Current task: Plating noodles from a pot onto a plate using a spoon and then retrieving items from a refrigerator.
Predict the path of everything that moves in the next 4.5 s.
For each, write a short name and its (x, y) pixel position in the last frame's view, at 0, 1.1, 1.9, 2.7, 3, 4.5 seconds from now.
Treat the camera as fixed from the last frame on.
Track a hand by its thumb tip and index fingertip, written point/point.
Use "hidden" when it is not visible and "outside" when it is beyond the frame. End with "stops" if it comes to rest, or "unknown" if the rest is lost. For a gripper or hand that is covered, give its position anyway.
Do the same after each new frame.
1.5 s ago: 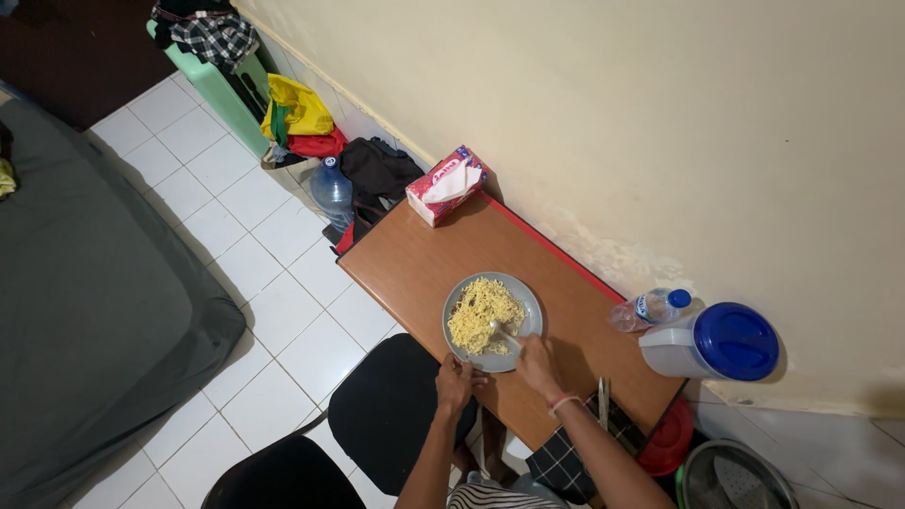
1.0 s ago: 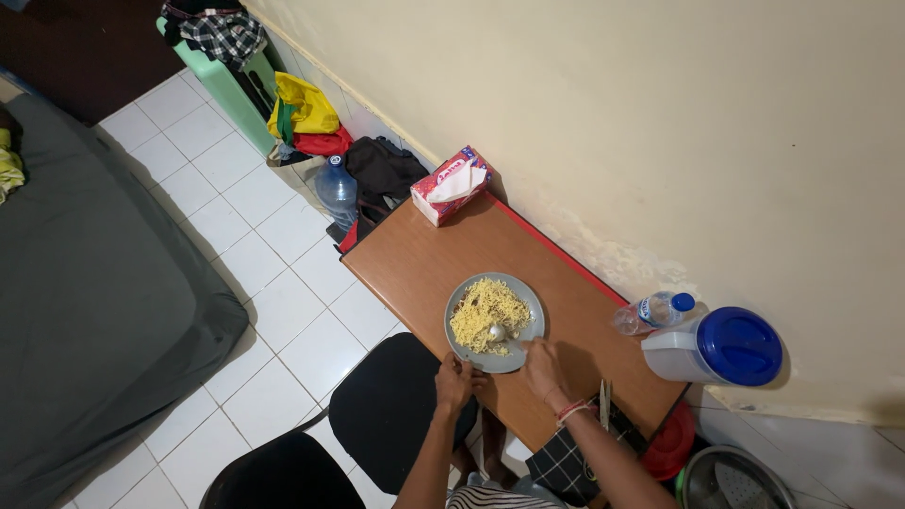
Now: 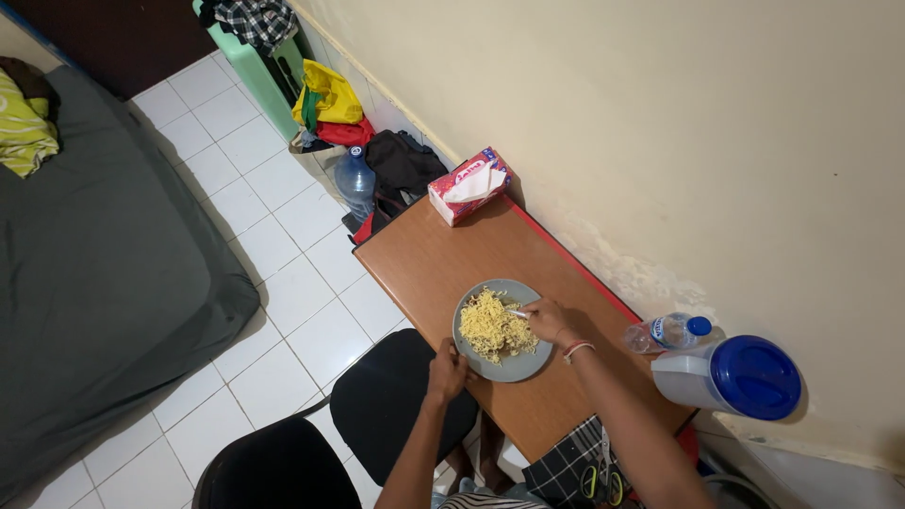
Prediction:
metal spoon: (520, 314) (553, 322) (534, 344) (519, 294) (506, 304) (521, 333)
left hand: (467, 353)/(465, 341) (484, 363)/(483, 367) (479, 361)/(475, 362) (472, 356)/(459, 329) (469, 352)/(457, 327) (467, 362)/(461, 342)
right hand: (527, 317)/(515, 313) (561, 358)/(563, 335) (552, 352)/(539, 345) (544, 302)/(530, 299) (530, 301)/(520, 302) (540, 339)/(533, 336)

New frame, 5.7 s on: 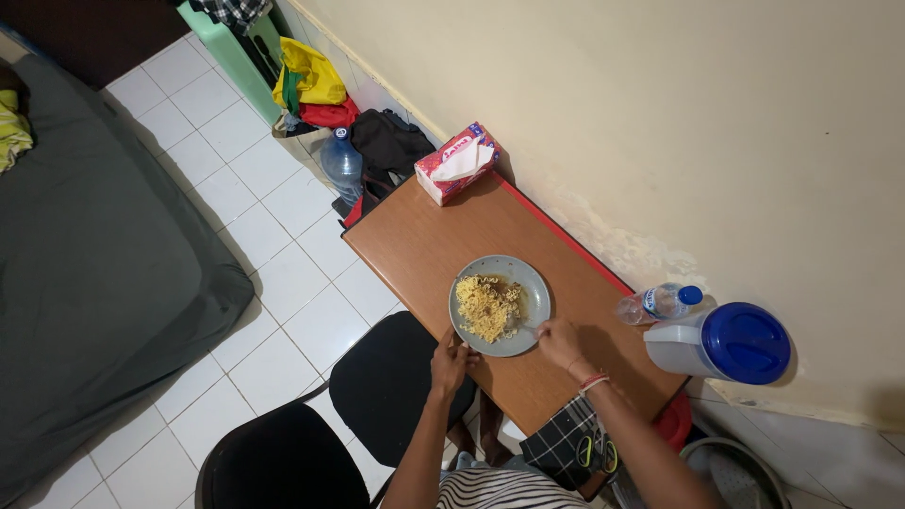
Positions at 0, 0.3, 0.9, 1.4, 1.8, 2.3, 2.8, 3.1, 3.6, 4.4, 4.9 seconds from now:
metal spoon: (523, 327) (520, 321) (520, 312) (503, 263) (508, 269) (522, 307) (524, 287) (515, 285) (510, 305) (517, 318) (536, 306)
left hand: (467, 339)/(454, 321) (471, 343)/(459, 324) (472, 338)/(454, 316) (467, 335)/(451, 310) (462, 329)/(450, 303) (459, 334)/(453, 319) (461, 342)/(452, 324) stops
right hand: (540, 335)/(533, 336) (540, 330)/(528, 326) (534, 315)/(529, 317) (529, 270)/(531, 275) (514, 261)/(505, 265) (547, 303)/(532, 300) (551, 296)/(544, 290) (540, 298)/(535, 296) (531, 309)/(518, 304) (537, 338)/(531, 330) (559, 328)/(555, 319)

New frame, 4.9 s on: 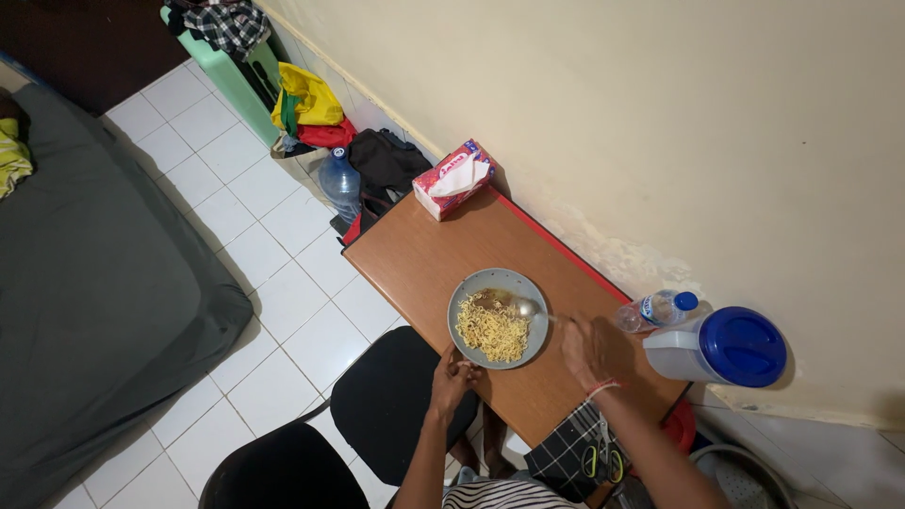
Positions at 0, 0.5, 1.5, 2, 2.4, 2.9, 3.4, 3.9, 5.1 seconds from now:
metal spoon: (537, 312) (522, 330) (542, 332) (521, 331) (510, 327) (521, 287) (506, 296) (516, 313) (496, 281)
left hand: (469, 361)/(454, 337) (470, 362)/(457, 339) (464, 354)/(450, 331) (466, 358)/(453, 334) (465, 359)/(454, 334) (471, 348)/(450, 320) (471, 350)/(452, 314) (453, 340)/(441, 317) (449, 324)/(446, 300)
right hand: (560, 333)/(556, 324) (537, 335)/(527, 330) (562, 345)/(562, 344) (532, 341)/(525, 336) (532, 341)/(521, 334) (548, 300)/(542, 300) (525, 295)/(515, 293) (542, 315)/(535, 310) (505, 273)/(494, 277)

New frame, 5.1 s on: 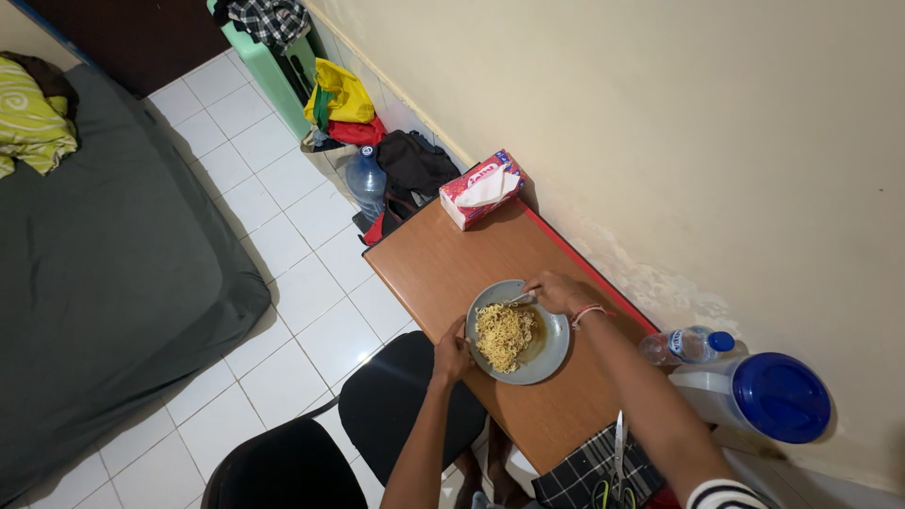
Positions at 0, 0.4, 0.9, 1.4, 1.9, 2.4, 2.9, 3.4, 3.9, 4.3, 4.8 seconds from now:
metal spoon: (520, 298) (535, 325) (544, 297) (527, 316) (521, 341) (528, 288) (509, 294) (519, 314) (538, 322) (555, 308) (537, 326)
left hand: (469, 337)/(467, 312) (467, 331)/(466, 314) (478, 360)/(465, 337) (480, 365)/(465, 340) (477, 365)/(466, 346) (481, 363)/(464, 338) (472, 349)/(460, 321) (471, 349)/(462, 330) (471, 352)/(464, 335) (484, 364)/(468, 340) (483, 369)/(469, 344)
right hand: (530, 291)/(518, 293) (566, 315)/(548, 320) (579, 310)/(567, 302) (550, 315)/(539, 316) (550, 349)/(543, 339) (555, 304)/(553, 297) (516, 283)/(501, 289) (542, 292)/(532, 299) (568, 333)/(568, 322) (575, 334)/(571, 317) (556, 333)/(548, 329)

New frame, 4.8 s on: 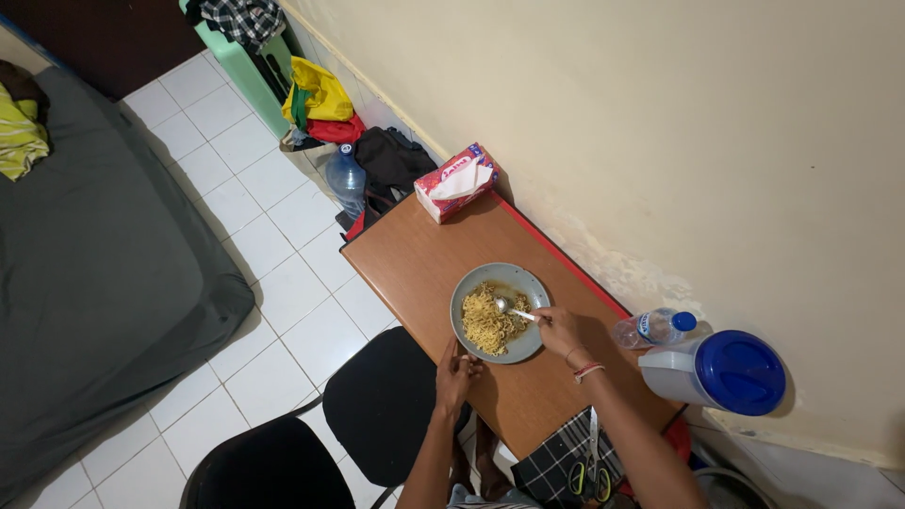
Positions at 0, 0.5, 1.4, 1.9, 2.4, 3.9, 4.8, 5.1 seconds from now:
metal spoon: (516, 311) (514, 326) (534, 315) (520, 328) (523, 333) (517, 336) (535, 316) (522, 322)
left hand: (464, 353)/(451, 330) (462, 355)/(452, 330) (464, 354)/(454, 333) (471, 360)/(467, 336) stops
right hand: (535, 317)/(527, 313) (528, 340)/(519, 330) (556, 335)/(558, 337) (539, 339)/(527, 335) (544, 345)/(530, 326) (534, 343)/(521, 333) (556, 333)/(543, 322) (550, 328)/(539, 332)

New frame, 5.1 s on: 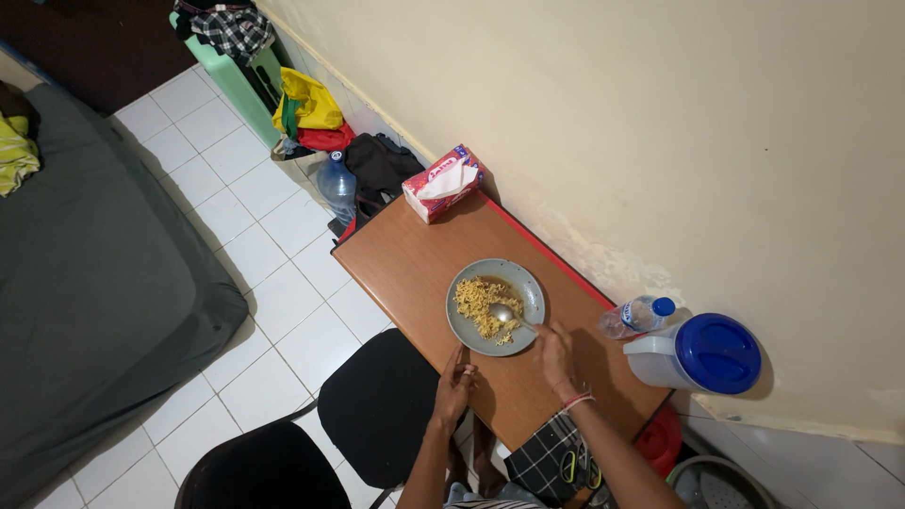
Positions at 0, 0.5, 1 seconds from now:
left hand: (471, 359)/(461, 334) (474, 362)/(464, 338) (468, 363)/(473, 348)
right hand: (541, 324)/(531, 328) (545, 330)/(549, 326) (558, 353)/(561, 340)

